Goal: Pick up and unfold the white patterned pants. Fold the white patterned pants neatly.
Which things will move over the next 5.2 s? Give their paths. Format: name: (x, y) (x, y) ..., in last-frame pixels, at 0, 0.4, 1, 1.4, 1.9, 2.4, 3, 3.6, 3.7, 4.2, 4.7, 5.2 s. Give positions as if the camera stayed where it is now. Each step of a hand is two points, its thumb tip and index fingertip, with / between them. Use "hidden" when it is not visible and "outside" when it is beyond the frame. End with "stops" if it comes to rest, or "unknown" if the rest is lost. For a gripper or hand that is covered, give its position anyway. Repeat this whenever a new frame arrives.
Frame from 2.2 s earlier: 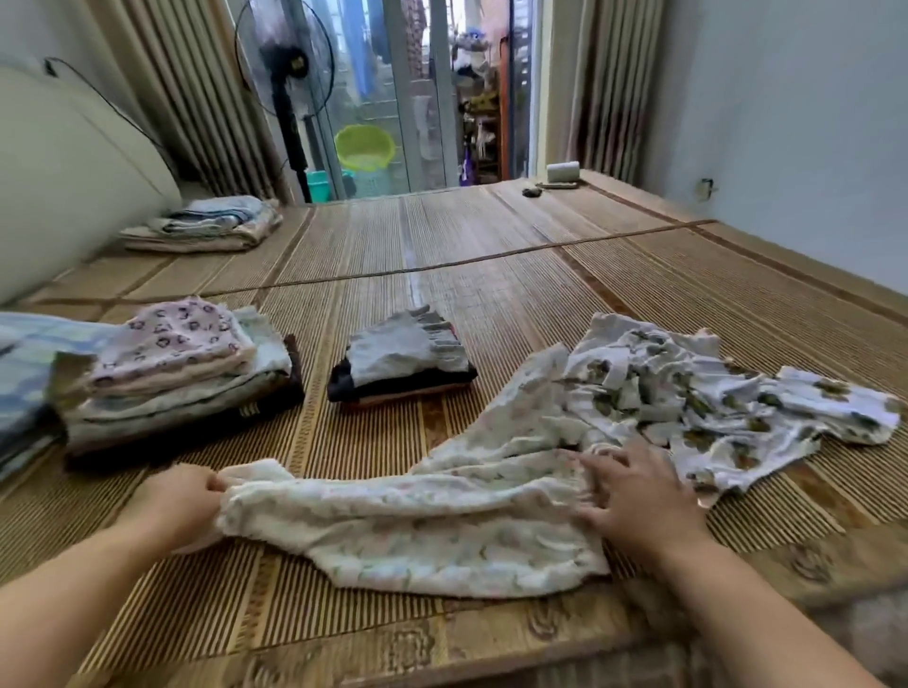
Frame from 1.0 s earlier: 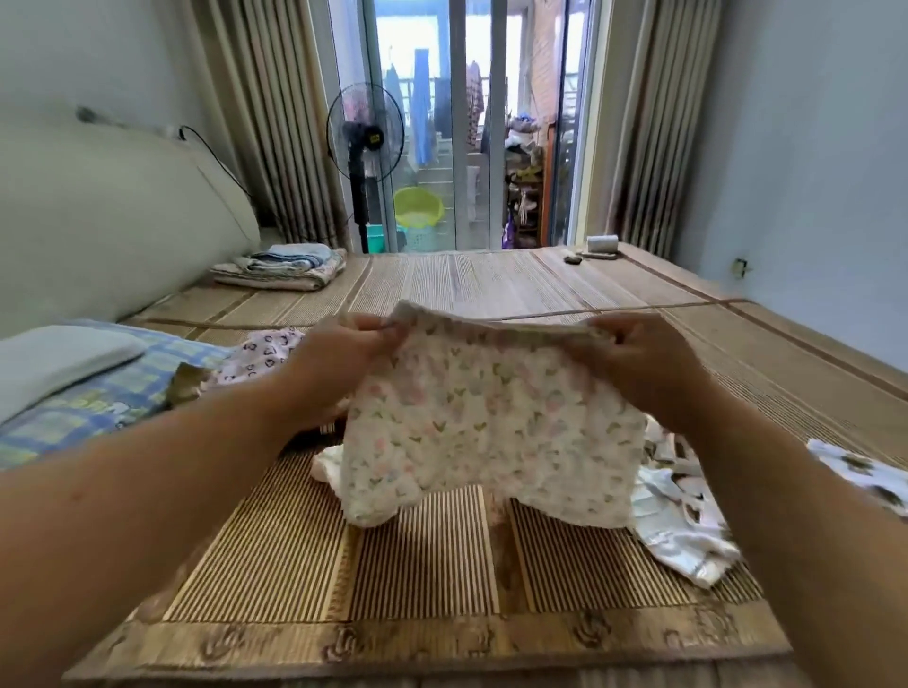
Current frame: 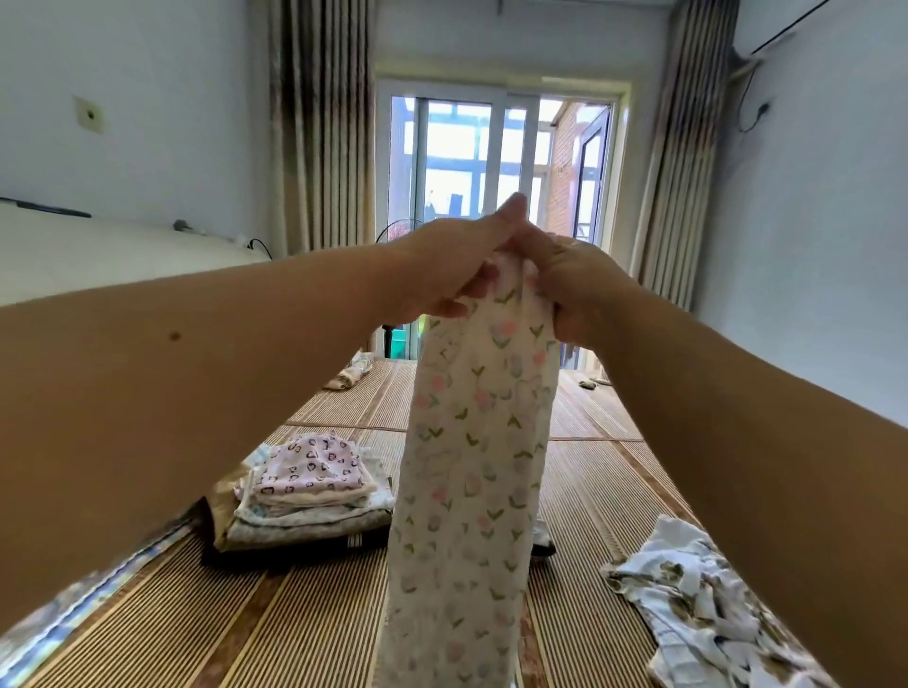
white floral-print pants: (472, 475) (499, 408) (472, 437) (469, 411) (522, 509) (467, 682) (461, 670) outside outside (457, 682) outside outside
left hand: (526, 202)/(519, 274) (500, 198)/(513, 228) (471, 293)/(455, 310) (488, 247)/(480, 264) (484, 494)/(475, 503) outside outside outside (418, 677)/outside (442, 638)/(434, 590) outside/(442, 658) (435, 684)/(418, 617)
right hand: (494, 216)/(486, 258) (526, 143)/(501, 171) (536, 270)/(536, 267) (560, 234)/(541, 249) (575, 480)/(569, 483) outside outside (557, 675)/outside (544, 629)/(520, 641) (472, 650)/(474, 626) (530, 644)/(538, 617) (489, 680)/(530, 609)

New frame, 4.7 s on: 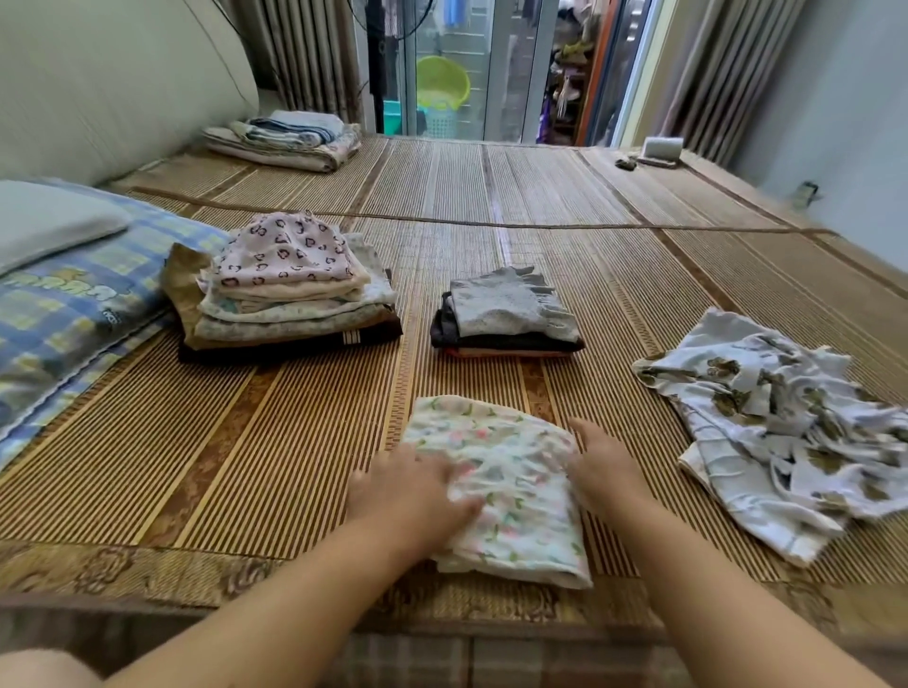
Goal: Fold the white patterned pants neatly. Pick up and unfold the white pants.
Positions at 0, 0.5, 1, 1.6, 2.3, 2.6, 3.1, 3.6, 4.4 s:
white floral-print pants: (504, 489) (484, 495) (516, 378) (508, 306) (497, 301) stops
plain white pants: hidden hidden hidden hidden hidden hidden (756, 528) (727, 467) (793, 449)
left hand: (488, 496)/(457, 456) (451, 483)/(429, 418) (484, 379)/(494, 332) (509, 274)/(492, 251) (533, 379)/(532, 329) (678, 478)/(684, 413) (783, 482)/(777, 424) (730, 431)/(737, 411) (691, 450)/(687, 459)
right hand: (557, 444)/(565, 416) (511, 479)/(559, 411) (546, 360)/(544, 318) (514, 274)/(500, 249) (575, 368)/(583, 314) (684, 440)/(709, 391) (774, 485)/(788, 458) (744, 498)/(744, 485) outside

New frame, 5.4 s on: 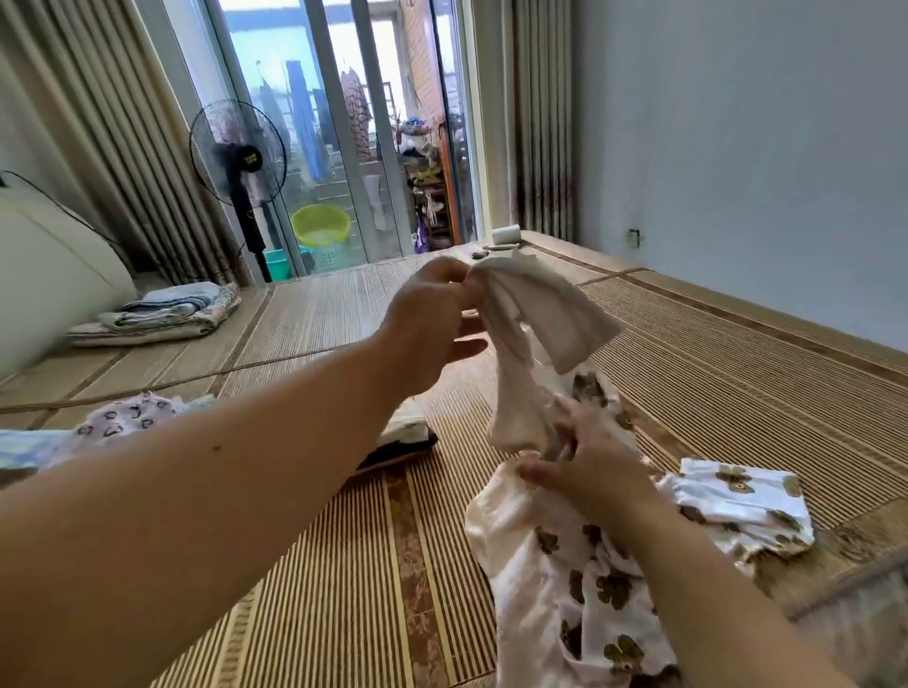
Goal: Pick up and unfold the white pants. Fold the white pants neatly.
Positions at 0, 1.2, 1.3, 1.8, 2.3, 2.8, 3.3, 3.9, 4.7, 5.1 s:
plain white pants: (532, 333) (361, 571) (370, 569) (363, 550) (287, 614) (23, 406) outside outside outside (52, 365)
white bear-print pants: (610, 582) (468, 589) stops
left hand: (482, 285)/(480, 287) (323, 669)/(323, 555) (338, 661)/(336, 555) (332, 655)/(330, 609) (180, 558)/(187, 565) outside outside outside outside outside
right hand: (509, 462)/(553, 394) (361, 498)/(361, 490) (374, 510)/(368, 494) (333, 636)/(345, 580) (347, 533)/(328, 541) (87, 86)/(84, 62) outside outside outside outside

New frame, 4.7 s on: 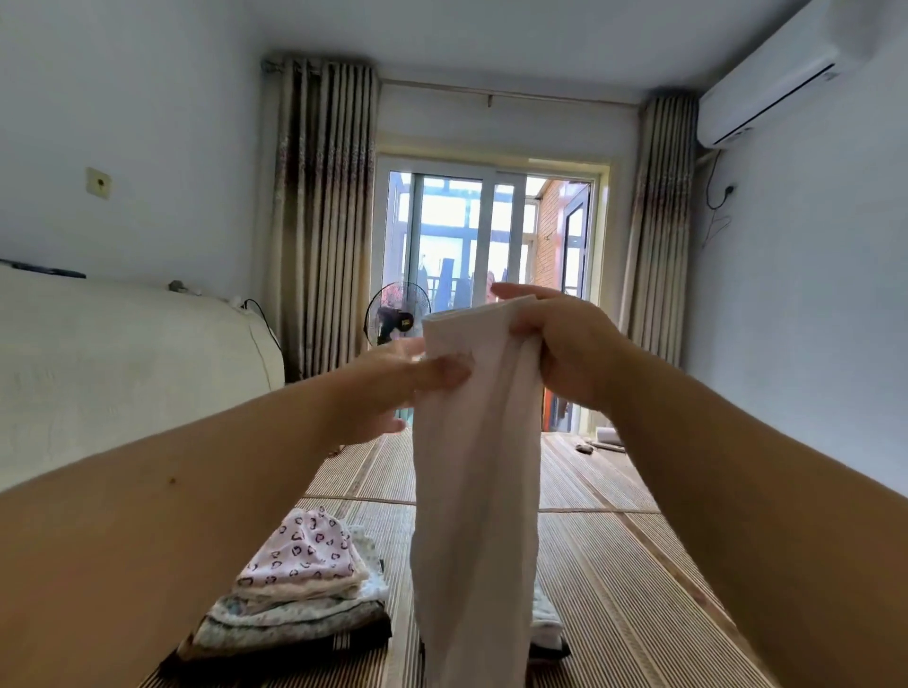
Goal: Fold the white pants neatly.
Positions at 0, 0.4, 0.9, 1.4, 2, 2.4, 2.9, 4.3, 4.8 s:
plain white pants: (478, 489) (469, 521) (468, 477) outside outside outside outside outside outside
left hand: (481, 378)/(464, 354) (463, 347)/(449, 354) (449, 406)/(443, 420) outside outside outside outside outside outside
right hand: (509, 326)/(485, 300) (527, 324)/(508, 326) (523, 402)/(503, 386) outside outside outside outside outside outside

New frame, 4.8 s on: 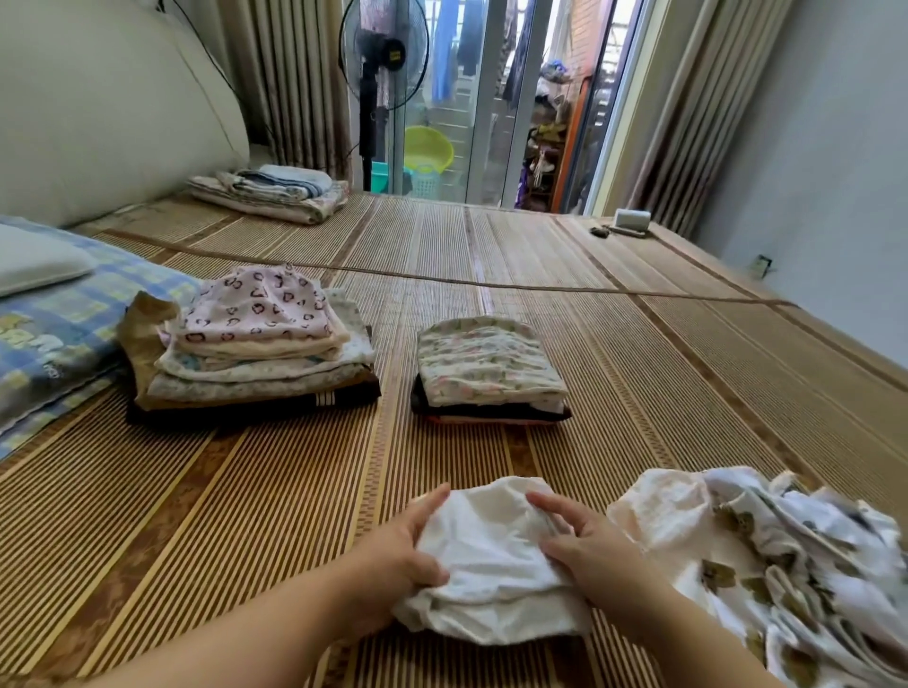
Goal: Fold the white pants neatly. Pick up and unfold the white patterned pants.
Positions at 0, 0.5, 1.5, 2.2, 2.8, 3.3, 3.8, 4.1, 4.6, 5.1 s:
plain white pants: (492, 560) (503, 328) (490, 352) stops
white bear-print pants: (802, 603) (802, 603) (802, 603) (830, 651) outside (899, 593) (686, 260) (486, 327) (461, 263) (487, 340)
left hand: (455, 589)/(472, 488) (472, 334)/(486, 290) (584, 449)/(578, 401) (717, 642)/(710, 615) outside (821, 339)/(764, 339) outside outside unknown
right hand: (548, 549)/(518, 494) (548, 324)/(529, 291) (589, 430)/(600, 374) outside/(718, 609) (896, 614)/(865, 611) outside outside outside outside (539, 2)/(546, 40)

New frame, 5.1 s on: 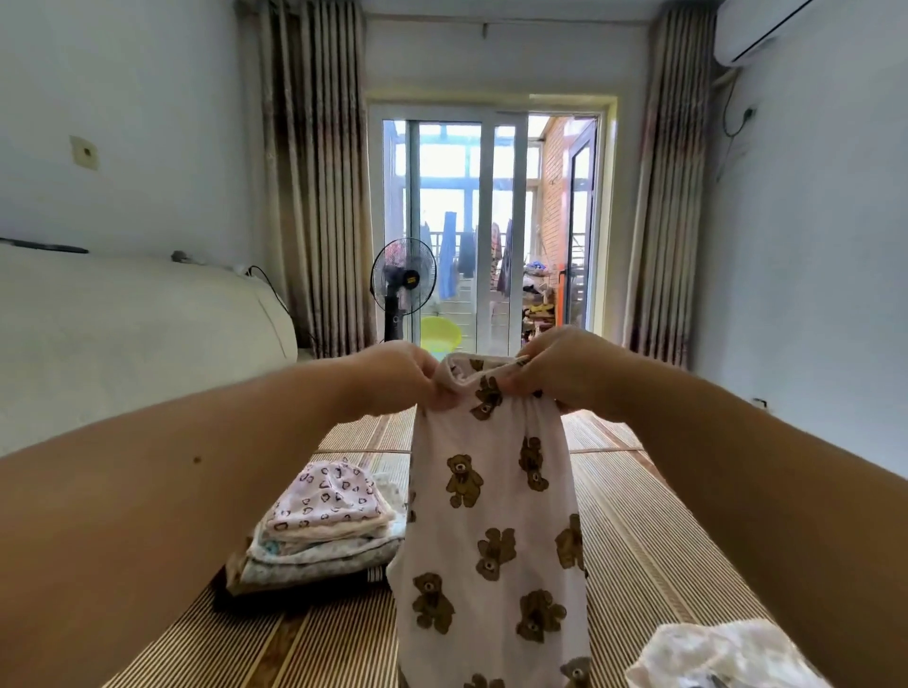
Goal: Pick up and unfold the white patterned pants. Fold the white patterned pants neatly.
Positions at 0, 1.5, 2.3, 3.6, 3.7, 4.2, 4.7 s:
white bear-print pants: (494, 525) outside outside outside (498, 665) (511, 514) (507, 511)
left hand: (458, 402)/(456, 405) outside outside (463, 685)/(440, 606) (475, 657)/(456, 585) (482, 495)/(455, 473) (535, 557)/(514, 507)
right hand: (497, 381)/(503, 386) outside outside (520, 687)/(519, 658) (537, 658)/(531, 637) (527, 485)/(544, 459) (518, 523)/(522, 500)

